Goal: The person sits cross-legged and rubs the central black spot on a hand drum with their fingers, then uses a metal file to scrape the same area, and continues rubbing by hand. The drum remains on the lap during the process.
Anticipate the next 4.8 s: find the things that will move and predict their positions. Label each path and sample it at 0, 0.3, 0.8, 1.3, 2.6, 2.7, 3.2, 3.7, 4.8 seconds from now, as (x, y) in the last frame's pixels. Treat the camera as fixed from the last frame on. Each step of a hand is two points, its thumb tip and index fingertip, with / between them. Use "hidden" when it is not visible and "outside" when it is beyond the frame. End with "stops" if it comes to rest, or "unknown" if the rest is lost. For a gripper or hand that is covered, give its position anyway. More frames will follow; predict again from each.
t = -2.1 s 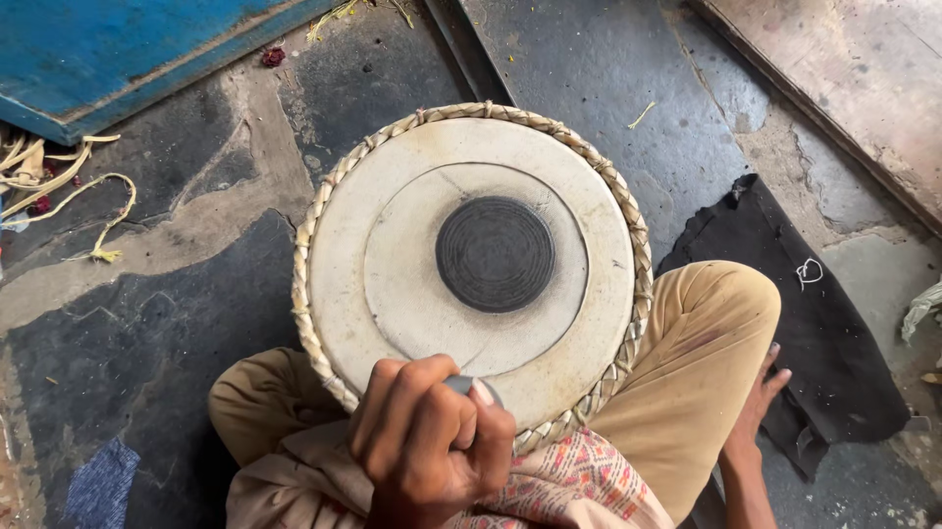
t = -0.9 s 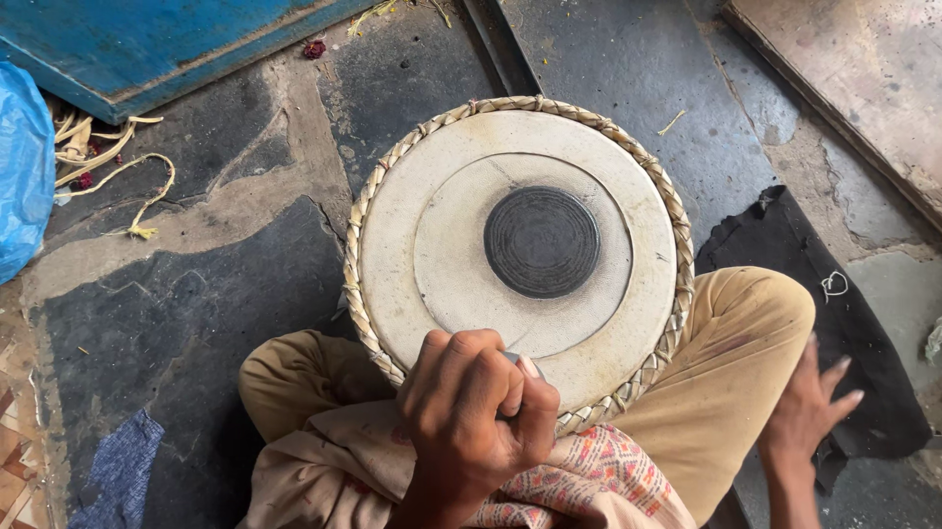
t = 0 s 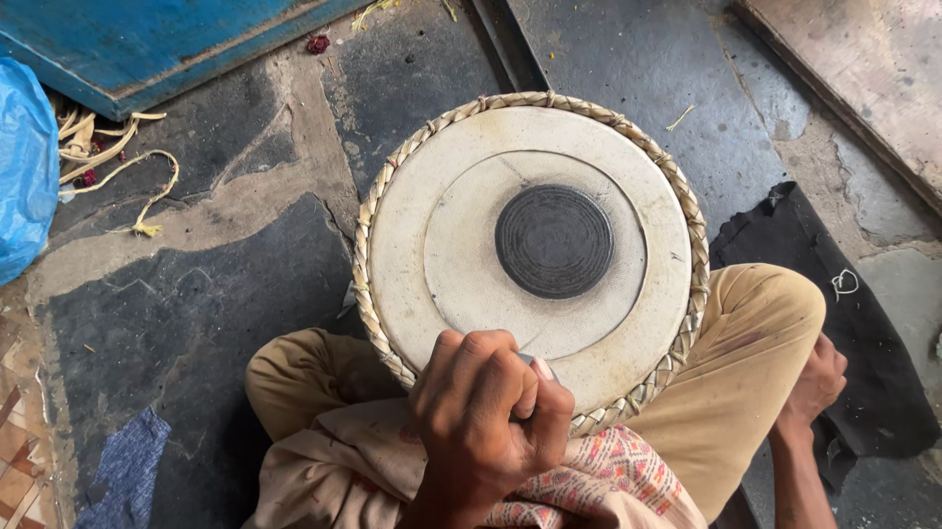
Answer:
smooth grey stone: (527, 363) (529, 367) (528, 365) (528, 369) (524, 383) (524, 384) (526, 387) (524, 396) hidden
black cloth: (839, 320) (841, 319) (850, 271) (846, 283) (831, 255) stops
left hand: (536, 365)/(510, 404) (536, 366)/(510, 406) (536, 368)/(510, 408) (536, 370)/(509, 410) (532, 384)/(505, 422) (531, 386)/(504, 423) (535, 387)/(507, 429) (530, 397)/(502, 437) (353, 255)/(299, 168)
right hand: (768, 335)/(787, 324) (787, 333)/(802, 330) (824, 336)/(849, 307) (762, 361)/(785, 337) (774, 371)/(795, 350) (776, 374)/(788, 353) (889, 354)/(863, 343) (743, 284)/(751, 257) (597, 286)/(582, 265)

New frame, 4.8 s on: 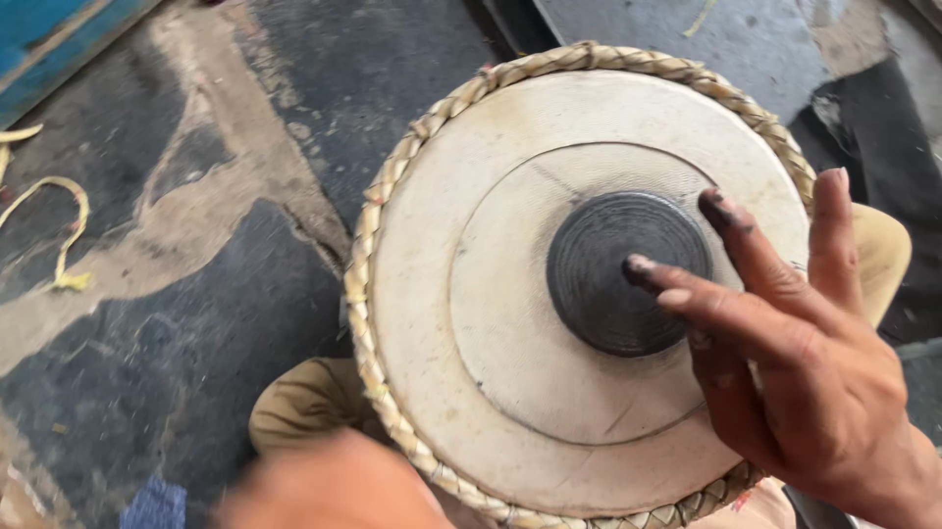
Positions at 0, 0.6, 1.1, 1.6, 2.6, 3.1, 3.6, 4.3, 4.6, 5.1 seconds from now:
left hand: (457, 451)/(334, 344) (462, 290)/(399, 216) (467, 275)/(411, 213) (464, 271)/(410, 213) (462, 273)/(414, 218) (464, 273)/(421, 225) (467, 268)/(417, 230) stops
right hand: (707, 306)/(699, 293) (715, 354)/(722, 364) (718, 377)/(720, 385) (710, 345)/(713, 337) (679, 347)/(643, 279) (674, 339)/(632, 295) (666, 341)/(626, 291) (672, 354)/(623, 300) (678, 356)/(632, 315) (654, 340)/(619, 290)

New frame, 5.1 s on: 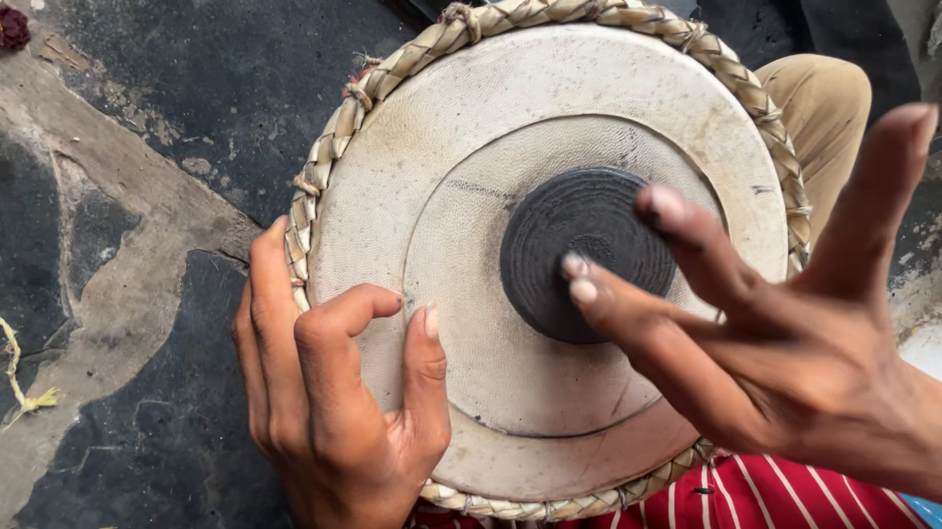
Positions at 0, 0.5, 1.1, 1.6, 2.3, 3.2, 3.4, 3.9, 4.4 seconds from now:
left hand: (431, 303)/(375, 295) (432, 306)/(376, 294) (431, 304)/(377, 294) (430, 306)/(375, 297) (399, 325)/(345, 303) (447, 312)/(319, 213) (452, 324)/(352, 240) (455, 319)/(374, 251) (453, 319)/(376, 254)
right hand: (643, 302)/(596, 268) (661, 300)/(608, 273) (673, 298)/(627, 267) (679, 298)/(623, 273) (689, 361)/(693, 344) (652, 264)/(620, 247) (661, 273)/(602, 256) (667, 266)/(609, 243) (661, 273)/(609, 254)

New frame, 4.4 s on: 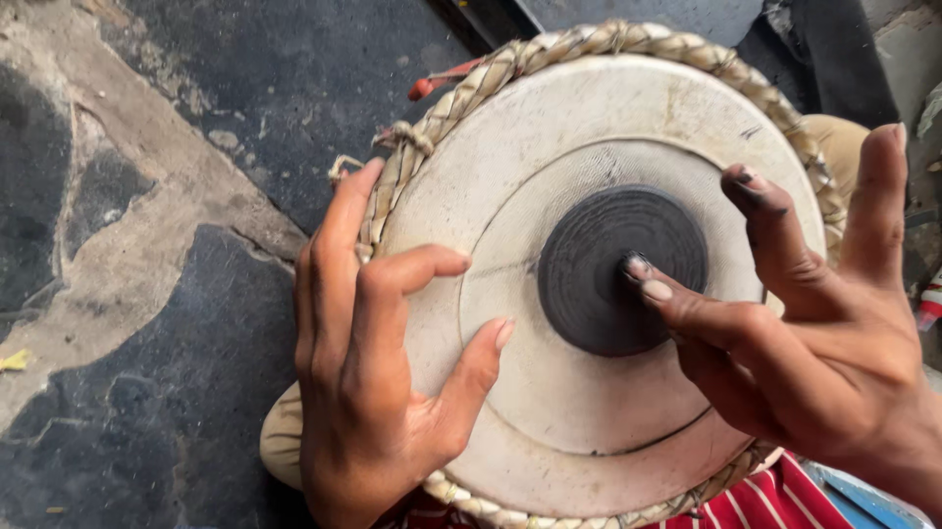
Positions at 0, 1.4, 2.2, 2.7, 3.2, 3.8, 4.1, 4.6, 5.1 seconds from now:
hand drum with braided rim and black spot: (601, 284) (603, 283) (602, 281) (607, 253) (629, 209) (621, 227) (622, 233) stops
left hand: (501, 329)/(445, 256) (500, 334)/(450, 268) (480, 348)/(421, 280) (417, 265)/(293, 193) (495, 289)/(387, 172) (496, 292)/(404, 222) (494, 294)/(404, 231) (492, 296)/(407, 234) (493, 288)/(382, 232)
right hand: (699, 309)/(654, 285) (677, 308)/(643, 272) (734, 384)/(729, 341) (806, 148)/(800, 141) (686, 307)/(637, 282) (684, 313)/(641, 288) (677, 332)/(639, 285) (660, 326)/(615, 284) (653, 319)/(608, 292)

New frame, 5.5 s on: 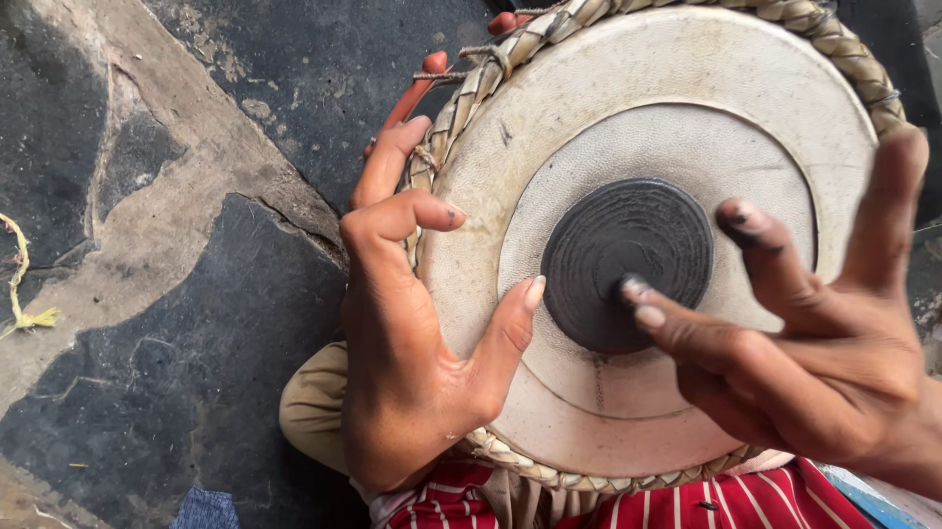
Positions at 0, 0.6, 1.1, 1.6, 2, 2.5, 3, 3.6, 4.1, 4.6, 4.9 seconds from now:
hand drum with braided rim and black spot: (652, 241) (653, 247) (634, 247) (656, 258) (652, 261) (658, 264) (653, 262) stops
left hand: (526, 288)/(441, 226) (525, 288)/(439, 235) (385, 256)/(310, 222) (534, 301)/(448, 233) (537, 296)/(455, 240) (537, 297)/(464, 249) (538, 292)/(463, 237) (537, 295)/(464, 246) (543, 293)/(466, 248) (543, 293)/(466, 240) (532, 302)/(457, 255)
right hand: (682, 328)/(649, 293) (735, 359)/(724, 310) (792, 244)/(820, 199) (683, 364)/(665, 340) (715, 373)/(686, 331) (715, 365)/(680, 330) (698, 377)/(678, 338) (706, 360)/(686, 335) (696, 372)/(677, 336) (672, 395)/(656, 361) (708, 385)/(696, 342)

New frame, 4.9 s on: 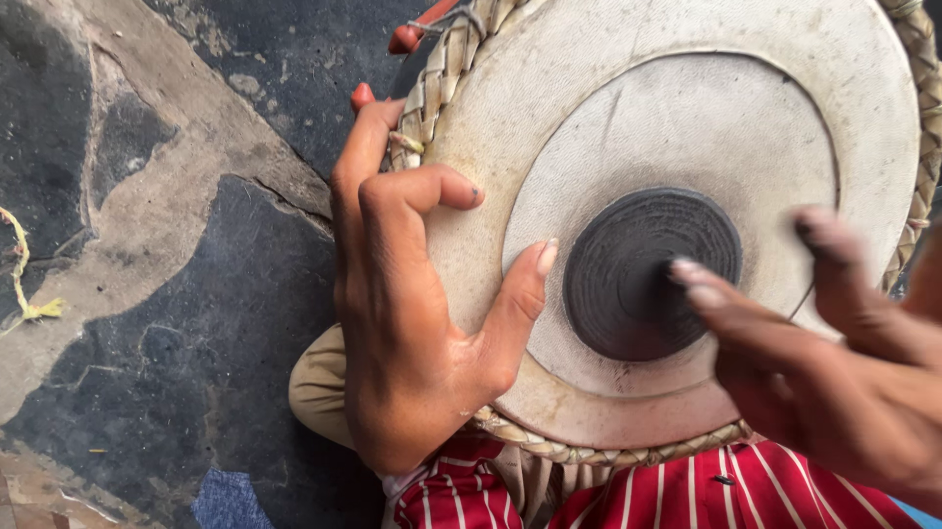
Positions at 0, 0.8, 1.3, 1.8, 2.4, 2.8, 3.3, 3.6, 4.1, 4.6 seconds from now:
hand drum with braided rim and black spot: (667, 206) (704, 206) (698, 199) (702, 217) (696, 221) (695, 222) (690, 221) (687, 218) (686, 218) (652, 218)
left hand: (537, 257)/(452, 206) (518, 258)/(377, 144) (557, 251)/(466, 173) (554, 256)/(479, 215) (553, 259)/(474, 220) (552, 259)/(477, 220) (550, 260)/(476, 224) (543, 267)/(471, 230) (531, 277)/(457, 239) (498, 280)/(415, 246)
right hand: (729, 342)/(716, 296) (781, 338)/(765, 293) (762, 345)/(716, 307) (746, 345)/(713, 306) (759, 337)/(720, 298) (766, 322)/(724, 286) (732, 323)/(707, 286) (763, 335)/(718, 300) (774, 340)/(745, 294) (842, 203)/(871, 141)

